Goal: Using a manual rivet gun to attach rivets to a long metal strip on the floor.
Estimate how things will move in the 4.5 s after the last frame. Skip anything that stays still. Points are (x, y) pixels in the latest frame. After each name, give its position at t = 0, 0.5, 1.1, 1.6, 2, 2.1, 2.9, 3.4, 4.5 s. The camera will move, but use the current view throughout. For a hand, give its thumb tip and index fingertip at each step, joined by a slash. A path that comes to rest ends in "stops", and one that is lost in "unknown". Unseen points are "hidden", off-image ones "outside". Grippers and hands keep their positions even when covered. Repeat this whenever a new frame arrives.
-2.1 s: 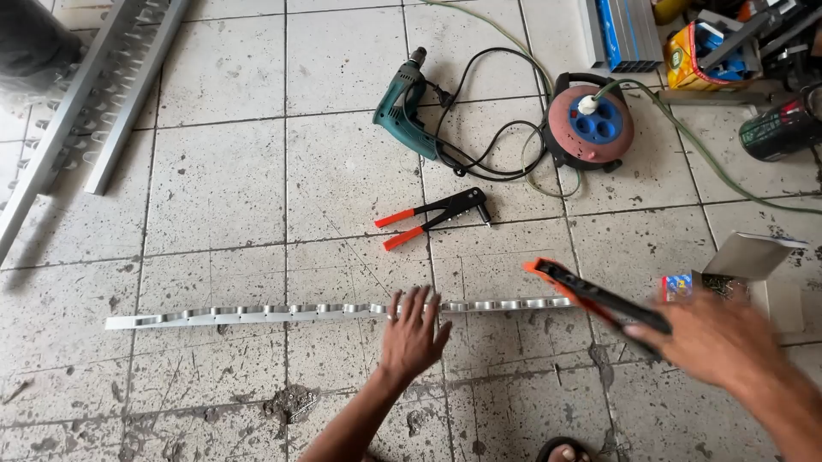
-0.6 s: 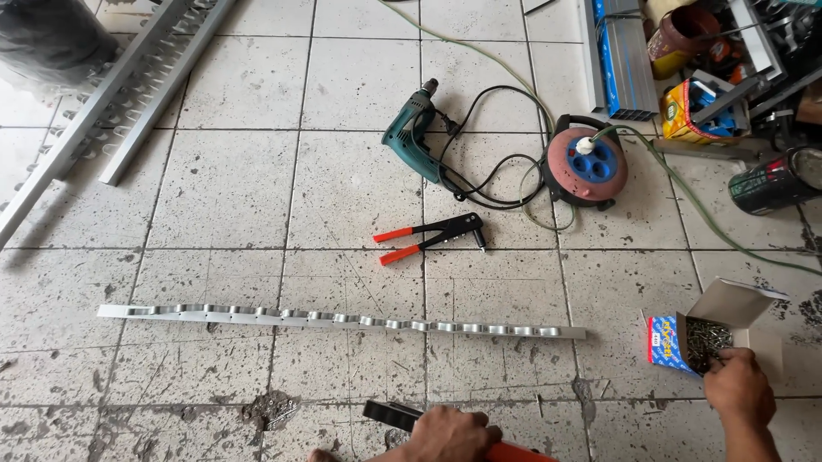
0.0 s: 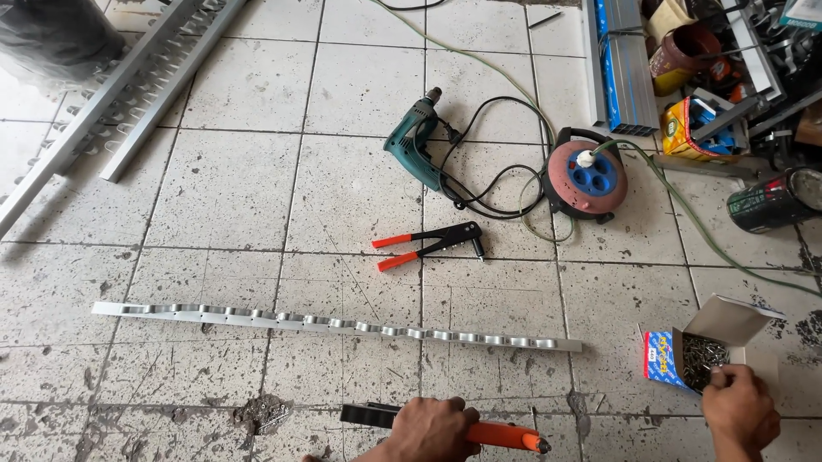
orange rivet gun with black lever: (447, 427) (451, 421) (440, 415) (442, 414) (438, 413) (432, 407) (459, 395) (512, 417) (492, 388)
long metal strip with wavy clips: (337, 327) (337, 327) (337, 327) (337, 327) (337, 327) (337, 327) (337, 327) (337, 327) (356, 335)
small silver rivet: hidden (587, 377) (536, 403) (551, 399) (543, 396) (534, 390) (537, 351) hidden hidden
left hand: (473, 439)/(470, 420) (477, 429)/(467, 415) (472, 421)/(463, 406) (474, 420)/(465, 403) (472, 418)/(460, 405) (467, 412)/(458, 398) (495, 412)/(482, 388) (411, 376)/(408, 318) (436, 346)/(439, 339)
right hand: (722, 372)/(723, 376) (593, 379)/(577, 374) (544, 409)/(535, 393) (555, 411)/(546, 397) (548, 405)/(541, 391) (544, 398)/(534, 387) (476, 407)/(473, 375) (506, 407)/(493, 421) (485, 395)/(499, 397)

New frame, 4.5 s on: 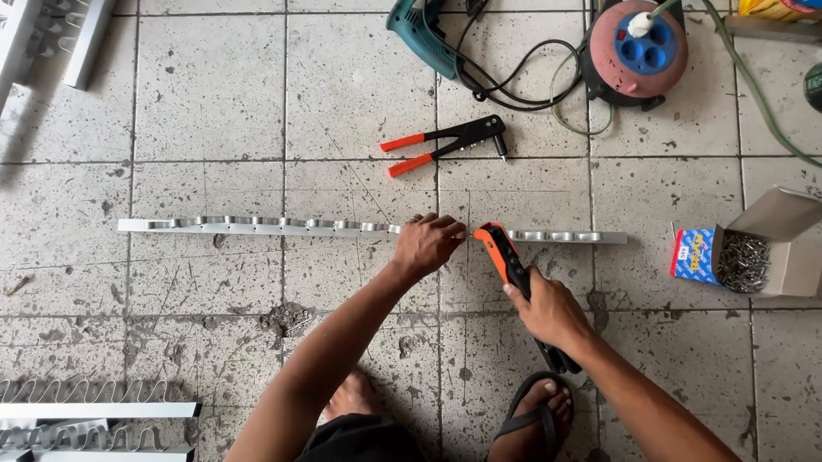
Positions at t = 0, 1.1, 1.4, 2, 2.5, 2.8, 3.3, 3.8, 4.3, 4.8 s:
orange rivet gun with black lever: (518, 280) (504, 270) (499, 269) (511, 278) (514, 287) (511, 282) (512, 279) (517, 283) (514, 284) (509, 278)
left hand: (458, 239)/(462, 231) (459, 240)/(463, 235) (458, 245)/(464, 236) (496, 240)/(510, 270) (478, 242)/(501, 236) (478, 239)/(508, 262) (475, 238)/(506, 257) (479, 238)/(516, 245) (477, 244)/(508, 238) (474, 246)/(508, 246)
right hand: (510, 287)/(523, 288) (511, 288)/(522, 275) (507, 287)/(519, 270) (510, 284)/(523, 271) (521, 331)/(529, 327) (518, 318)/(523, 330) (518, 321)/(524, 332) (513, 328)/(526, 331) (520, 327)/(543, 333) (519, 323)/(524, 328)

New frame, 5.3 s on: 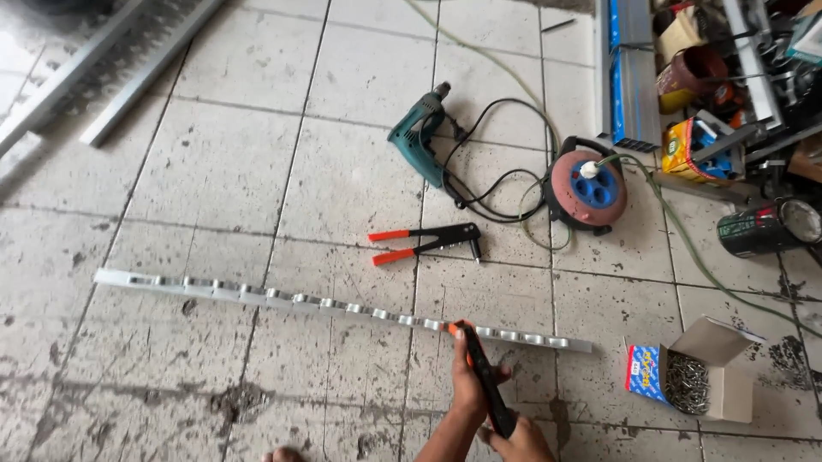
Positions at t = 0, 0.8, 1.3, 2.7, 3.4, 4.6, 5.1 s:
orange rivet gun with black lever: (483, 375) (484, 378) (495, 394) (584, 344) (619, 352) (490, 407) (456, 436)
long metal strip with wavy clips: (343, 309) (343, 309) (343, 309) (369, 339) stops
left hand: (458, 336)/(473, 332) (457, 336)/(475, 334) (451, 339)/(478, 343) (441, 347)/(432, 345) (446, 362)/(426, 338) (534, 421)/(535, 411) (496, 450)/(502, 422)
right hand: (483, 433)/(491, 433) (488, 433)/(496, 437) (535, 404)/(514, 399) (627, 383)/(651, 407) (618, 384)/(596, 389) (687, 404)/(702, 390) (734, 405)/(734, 418)

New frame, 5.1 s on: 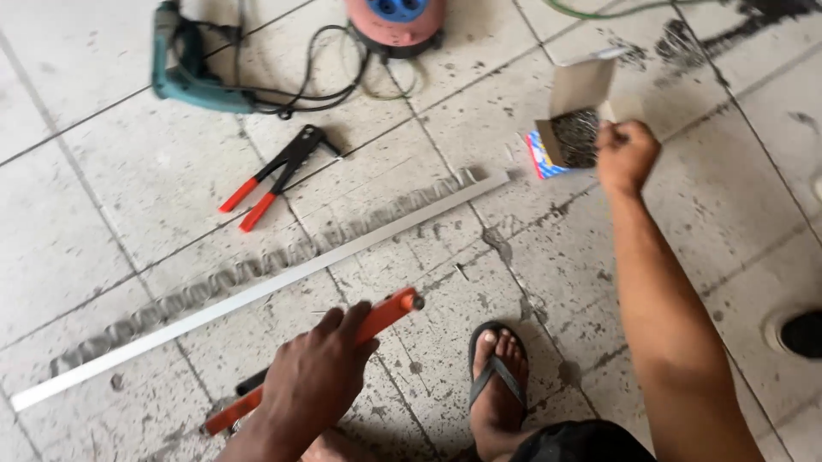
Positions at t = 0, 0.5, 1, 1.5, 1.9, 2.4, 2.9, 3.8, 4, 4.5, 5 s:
orange rivet gun with black lever: (319, 359) (315, 305) (316, 295) (318, 294) (350, 296) (351, 282) (383, 232) (356, 266) (363, 267) (364, 268) (362, 287)
long metal strip with wavy clips: (272, 280) (272, 280) (272, 280) (272, 280) (272, 280) (272, 280) (272, 280) (252, 286) stops
small silver rivet: hidden (391, 229) (383, 226) (393, 218) (425, 215) (363, 202) (322, 193) hidden hidden hidden hidden
left hand: (366, 342)/(364, 312) (352, 278)/(339, 250) (347, 272)/(339, 265) (341, 273)/(329, 270) (352, 289)/(349, 267) (342, 265)/(338, 252) (261, 290)/(244, 241) (317, 260)/(309, 257) (324, 261)/(315, 257) (323, 295)/(313, 281) (307, 263)/(335, 269)
right hand: (608, 126)/(610, 139) (397, 215)/(415, 227) (382, 206)/(395, 217) (391, 259)/(390, 216) (382, 258)/(370, 233) (370, 258)/(362, 245) (372, 244)/(369, 249) (350, 280)/(372, 259) (363, 279)/(381, 262) (376, 289)/(388, 267) (389, 325)/(396, 324)

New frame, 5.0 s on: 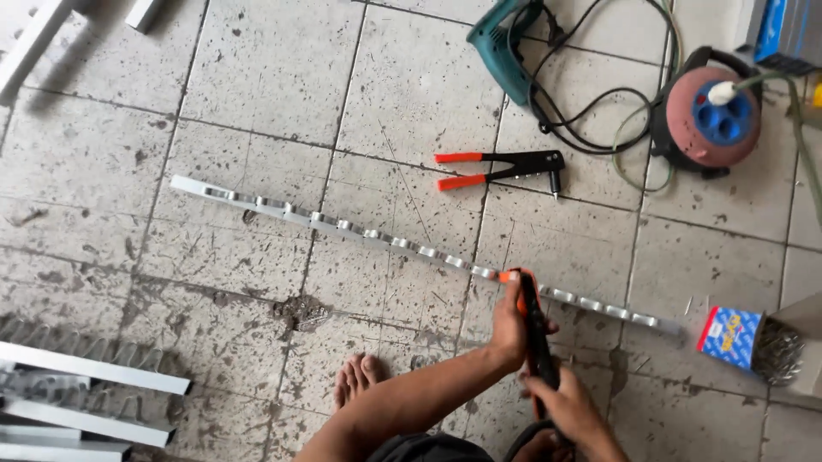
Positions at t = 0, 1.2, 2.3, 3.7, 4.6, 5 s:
left hand: (511, 278)/(532, 303) (505, 272)/(523, 298) (507, 282)/(534, 320) (500, 272)/(529, 308) (489, 283)/(499, 260) (489, 279)/(494, 265)
right hand: (528, 382)/(529, 384) (593, 365)/(562, 369) (513, 384)/(519, 387) (513, 376)/(526, 381) (511, 377)/(523, 396) (511, 369)/(520, 389)

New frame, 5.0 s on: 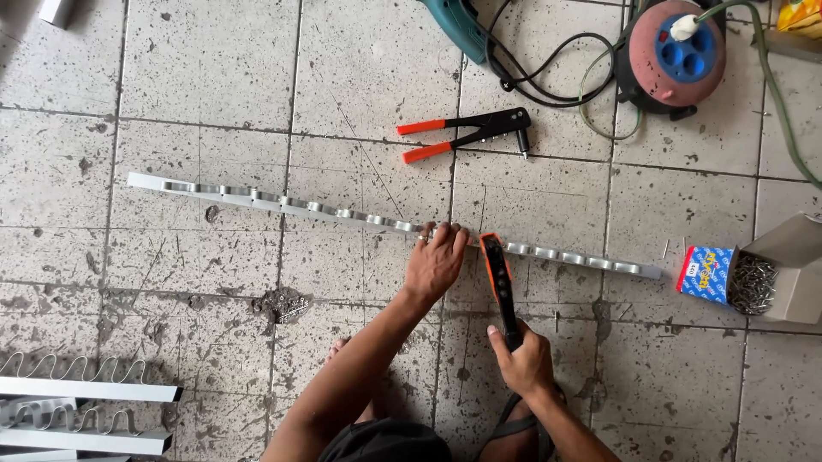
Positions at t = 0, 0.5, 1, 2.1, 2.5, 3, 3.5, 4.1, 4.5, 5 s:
orange rivet gun with black lever: (502, 295) (629, 240) (596, 256) (489, 312) (482, 309) (473, 311) (472, 317) (476, 328) (485, 319) (544, 304)
long metal strip with wavy clips: (394, 226) (411, 232) stops
small silver rivet: hidden hidden hidden hidden hidden (575, 293) (582, 295) (585, 287) (588, 288) (504, 234)
left hand: (460, 245)/(463, 230) (482, 258)/(475, 235) (536, 285)/(548, 228) (528, 312)/(503, 289) (513, 309)/(493, 302) (511, 308)/(488, 306) (508, 316)/(486, 314) (518, 320)/(494, 309) (526, 323)/(508, 301) (455, 251)/(449, 212)
right hand: (493, 330)/(503, 348) (610, 294)/(605, 271) (636, 323)/(624, 280) (768, 269)/(774, 290) (632, 267)/(638, 262) (586, 295)/(585, 289) (586, 304)/(580, 289) (487, 344)/(483, 326) (498, 322)/(489, 287) (522, 300)/(528, 322)

